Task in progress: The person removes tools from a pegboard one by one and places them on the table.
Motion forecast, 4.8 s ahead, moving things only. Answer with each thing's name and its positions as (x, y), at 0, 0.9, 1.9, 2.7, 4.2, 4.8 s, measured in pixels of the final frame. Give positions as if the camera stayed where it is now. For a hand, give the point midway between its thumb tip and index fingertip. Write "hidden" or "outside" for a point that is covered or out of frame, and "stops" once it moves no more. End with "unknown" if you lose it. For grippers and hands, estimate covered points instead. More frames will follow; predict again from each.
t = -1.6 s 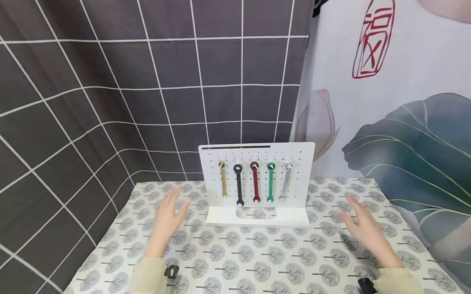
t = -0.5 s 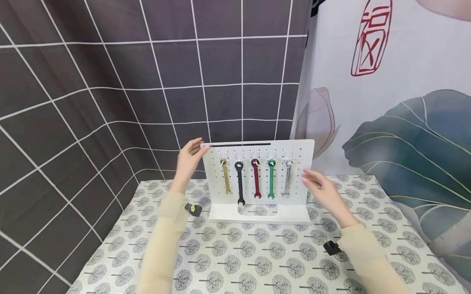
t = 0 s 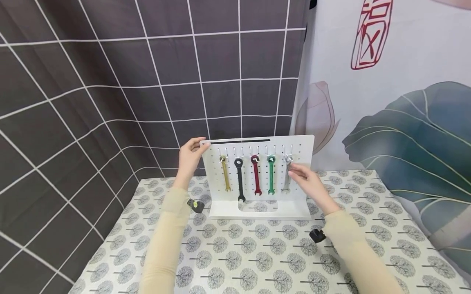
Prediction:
silver wrench: (287, 174) (287, 179) (306, 174) (324, 205) (324, 217) (322, 215)
right hand: (294, 168) (290, 172) (312, 166) (326, 194) (325, 211) (315, 188)

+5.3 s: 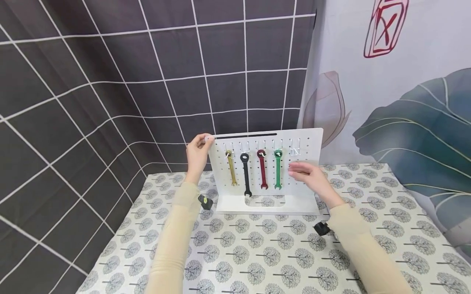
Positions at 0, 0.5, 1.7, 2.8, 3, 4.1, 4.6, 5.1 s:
green wrench: (278, 170) (277, 170) (279, 174) (300, 172) (322, 170) (349, 193) (346, 203) (346, 209)
right hand: (293, 169) (279, 172) (280, 171) (302, 169) (321, 167) (352, 188) (350, 196) (349, 203)

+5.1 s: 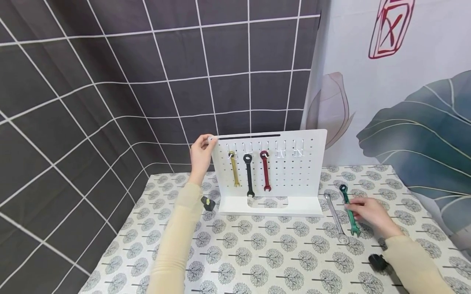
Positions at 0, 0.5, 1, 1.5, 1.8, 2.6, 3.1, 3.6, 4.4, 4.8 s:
right hand: (353, 205) (350, 207) (353, 210) (352, 210) (349, 202) (300, 178) (278, 171) (268, 170) stops

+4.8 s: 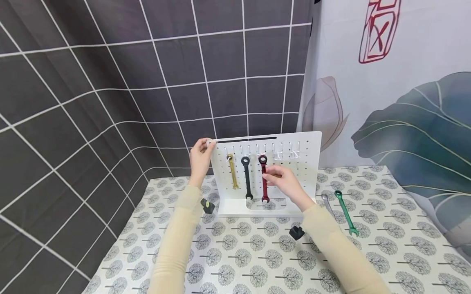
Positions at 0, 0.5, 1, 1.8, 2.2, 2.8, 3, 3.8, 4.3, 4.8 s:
red wrench: (264, 179) (269, 179) (299, 170) (357, 168) (363, 176) (363, 192) (363, 199) (363, 207) (364, 210) (363, 214)
right hand: (266, 174) (272, 175) (304, 163) (363, 160) (365, 166) (367, 182) (367, 188) (366, 195) (367, 199) (364, 203)

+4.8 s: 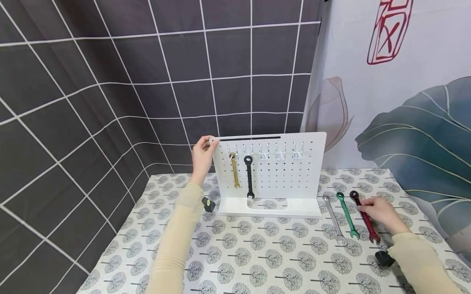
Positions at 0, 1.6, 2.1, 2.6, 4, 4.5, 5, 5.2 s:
right hand: (366, 206) (368, 210) (368, 209) (361, 199) (314, 182) (299, 181) (287, 179) (281, 178)

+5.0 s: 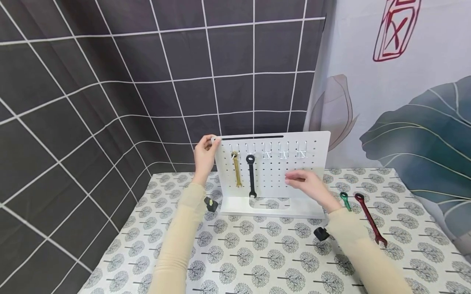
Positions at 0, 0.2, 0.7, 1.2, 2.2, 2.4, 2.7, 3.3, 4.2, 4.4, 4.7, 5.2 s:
black wrench: (251, 176) (251, 176) (251, 176) (251, 176) (251, 178) (250, 179) (251, 178) (252, 179) (257, 174) (266, 172) (286, 167) (321, 161)
right hand: (289, 178) (284, 177) (271, 175) (261, 174) (254, 173) (253, 173) (254, 173) (254, 173) (260, 169) (269, 166) (291, 160) (327, 153)

